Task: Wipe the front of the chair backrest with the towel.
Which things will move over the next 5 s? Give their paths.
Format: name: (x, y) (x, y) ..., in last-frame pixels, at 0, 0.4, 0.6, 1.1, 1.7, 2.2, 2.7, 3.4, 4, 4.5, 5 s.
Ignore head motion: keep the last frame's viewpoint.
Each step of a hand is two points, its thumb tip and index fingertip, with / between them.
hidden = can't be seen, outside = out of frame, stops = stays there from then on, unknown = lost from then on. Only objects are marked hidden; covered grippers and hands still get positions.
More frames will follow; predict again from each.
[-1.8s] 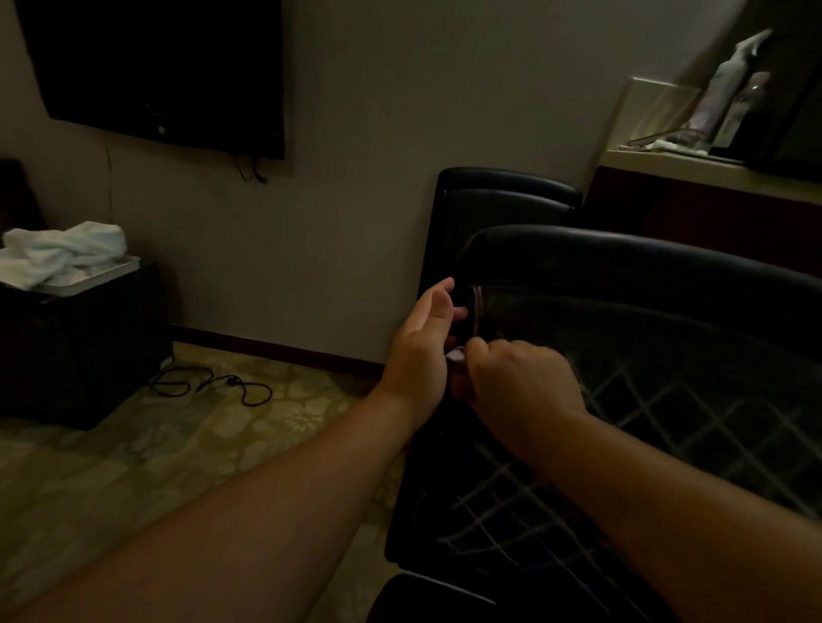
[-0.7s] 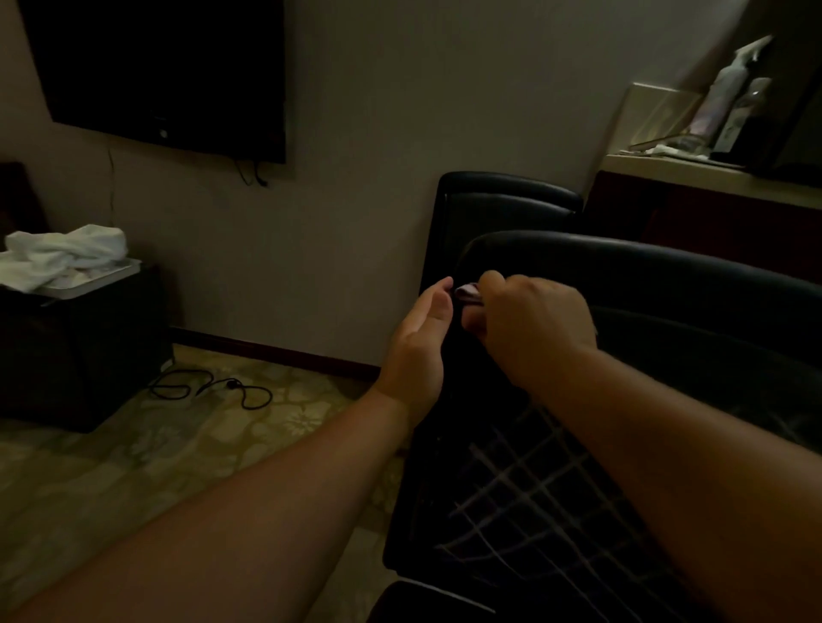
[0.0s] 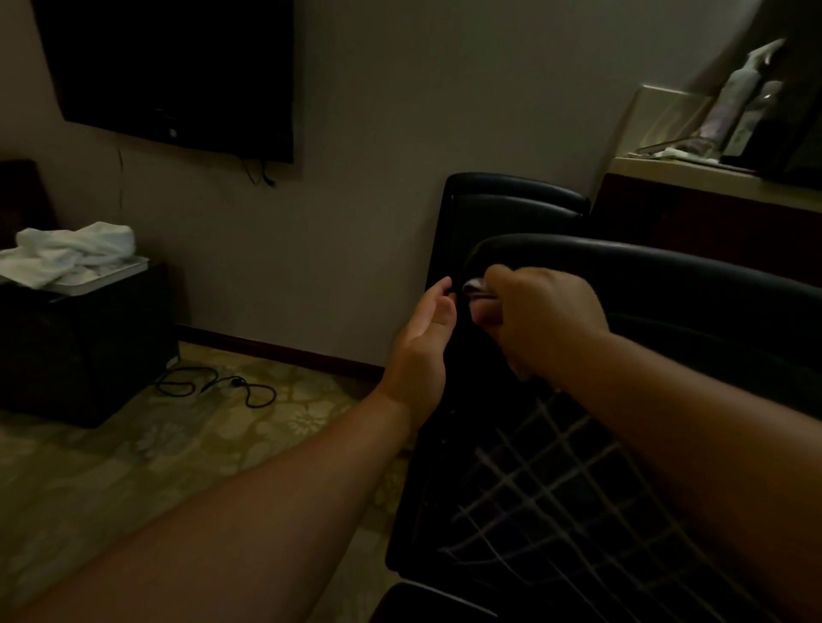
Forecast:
pink towel: (482, 299) (489, 282) (471, 326) (508, 288) (592, 322) (523, 363) (679, 344) outside outside outside outside
left hand: (449, 295)/(457, 280) (439, 300)/(450, 285) (440, 300)/(452, 288) (456, 295)/(459, 290) (506, 385)/(511, 302) (490, 405)/(507, 308) (524, 387)/(549, 308) (771, 438)/outside (757, 438)/(812, 383) (756, 440)/(805, 381) (764, 445)/(818, 385)
right hand: (473, 307)/(486, 295) (486, 288)/(497, 282) (469, 328)/(478, 319) (504, 292)/(516, 289) (581, 329)/(598, 313) (520, 368)/(528, 347) (665, 346)/(685, 352) outside outside outside outside

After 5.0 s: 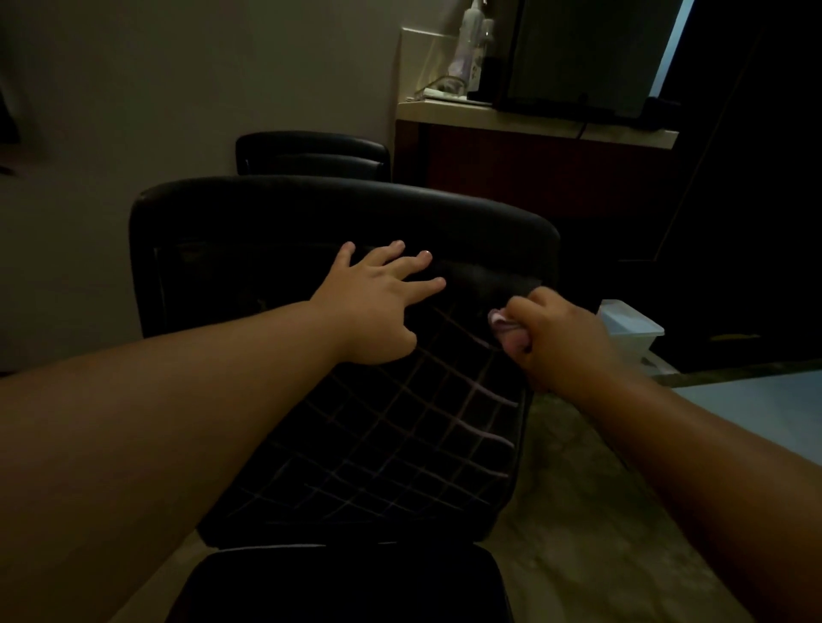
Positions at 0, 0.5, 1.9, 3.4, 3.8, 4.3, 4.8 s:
pink towel: (510, 333) (519, 337) (508, 362) (483, 348) (470, 335) (468, 357) (464, 343)
left hand: (409, 328)/(446, 269) (366, 315)/(397, 251) (379, 325)/(396, 252) stops
right hand: (504, 323)/(511, 325) (514, 331)/(520, 331) (506, 353)/(514, 356) (484, 347)/(474, 332) (479, 339)/(469, 314) (470, 354)/(459, 336) (471, 346)/(457, 321)

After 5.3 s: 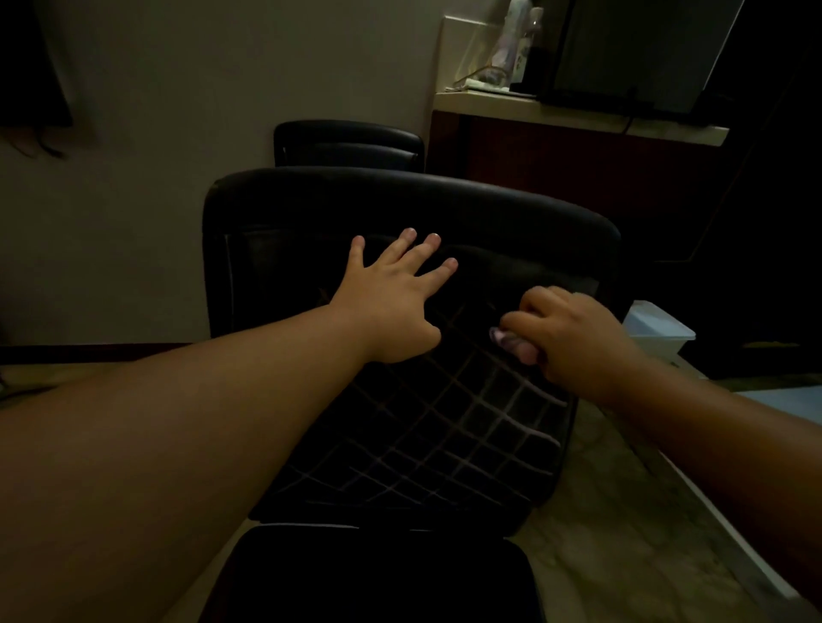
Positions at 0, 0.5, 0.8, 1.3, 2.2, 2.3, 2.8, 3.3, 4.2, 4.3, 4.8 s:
pink towel: (516, 346) (492, 323) (493, 349) (474, 341) (439, 345) (433, 328) (415, 293) (400, 268) (364, 331) (355, 303) (323, 279)
left hand: (432, 324)/(454, 250) (428, 325)/(452, 250) (377, 309)/(405, 233) (347, 323)/(383, 244) (300, 317)/(337, 237) (289, 318)/(320, 233) (299, 328)/(323, 239) (295, 329)/(325, 246) (248, 336)/(277, 242) (246, 335)/(278, 244) (235, 333)/(277, 249)
right hand: (520, 344)/(509, 326) (494, 320)/(487, 301) (491, 344)/(480, 326) (479, 342)/(463, 322) (446, 350)/(427, 321) (442, 329)/(425, 303) (423, 295)/(414, 269) (405, 270)/(396, 245) (369, 330)/(352, 304) (366, 304)/(353, 276) (330, 281)/(325, 255)

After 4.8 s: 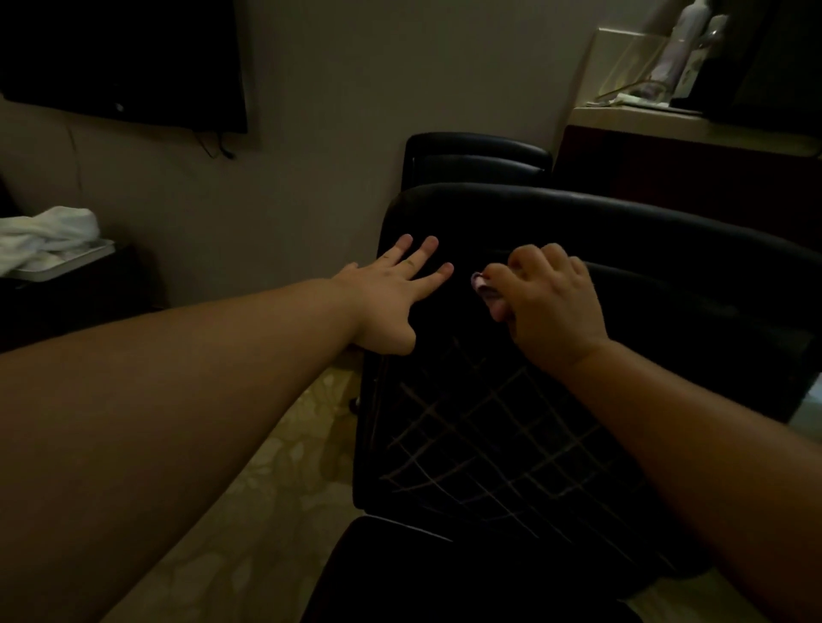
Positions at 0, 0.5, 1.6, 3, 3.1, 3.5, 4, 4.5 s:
pink towel: (489, 295) (446, 304) (673, 328) (767, 502) (765, 510) (759, 506) (746, 491) (730, 478)
left hand: (402, 335)/(447, 260) (390, 337)/(444, 261) (592, 389)/(630, 311) (615, 427)/(667, 359) (613, 425)/(665, 357) (611, 423)/(667, 356) (609, 421)/(672, 354) (579, 397)/(636, 332)
right hand: (497, 298)/(495, 272) (460, 315)/(448, 281) (680, 333)/(681, 305) (765, 502)/(764, 483) (759, 506)/(762, 493) (757, 487)/(757, 491) (740, 479)/(758, 485) (727, 468)/(739, 471)

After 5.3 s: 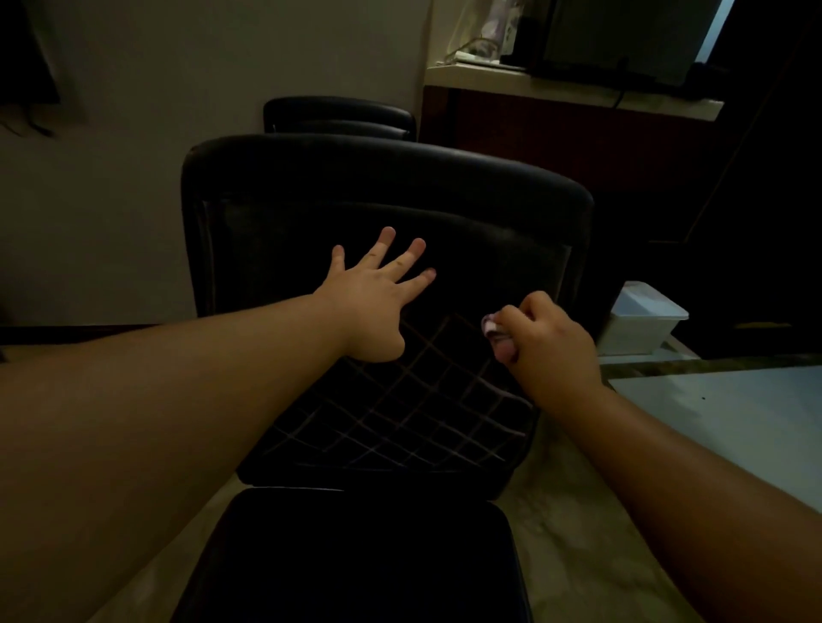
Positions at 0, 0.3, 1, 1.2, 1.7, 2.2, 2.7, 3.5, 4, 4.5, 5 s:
pink towel: (498, 339) (495, 338) (486, 350) (477, 336) (465, 320) (462, 322) (442, 313) (458, 357) (446, 350) (410, 332) (403, 344)
left hand: (389, 333)/(433, 264) (390, 334)/(434, 265) (371, 313)/(409, 240) (336, 313)/(378, 243) (338, 322)/(379, 247) (335, 313)/(373, 233) (312, 321)/(352, 248) (314, 321)/(354, 248) (315, 322)/(353, 249) (309, 322)/(349, 248) (260, 309)/(285, 229)
right hand: (504, 334)/(511, 331) (500, 336)/(505, 327) (497, 350)/(498, 342) (488, 334)/(491, 325) (474, 322)/(477, 311) (469, 322)/(473, 307) (451, 314)/(451, 300) (460, 353)/(462, 344) (449, 342)/(450, 332) (417, 329)/(416, 318) (405, 334)/(402, 326)

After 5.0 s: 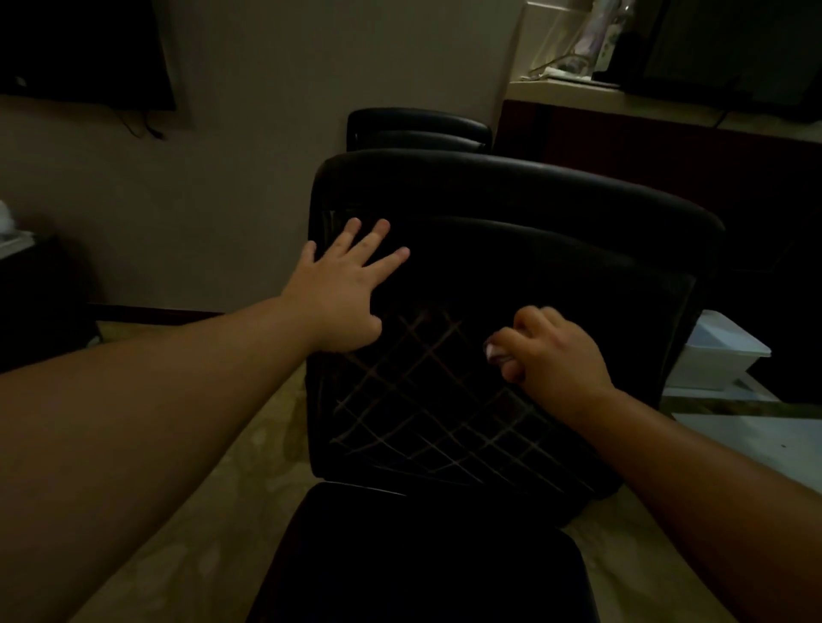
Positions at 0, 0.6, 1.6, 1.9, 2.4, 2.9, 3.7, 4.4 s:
pink towel: (505, 361) (485, 350) (452, 325) (442, 342) (429, 355) (407, 347) (378, 349) (657, 479)
left hand: (375, 316)/(405, 241) (369, 322)/(404, 247) (353, 328)/(400, 248) (329, 323)/(388, 253) (310, 315)/(364, 248) (306, 329)/(365, 254) (319, 324)/(367, 255) (539, 383)/(562, 347)
right hand: (507, 352)/(504, 343) (496, 351)/(483, 329) (459, 326)/(455, 301) (450, 342)/(441, 312) (437, 351)/(425, 327) (421, 348)/(407, 321) (385, 349)/(373, 329) (645, 463)/(646, 454)

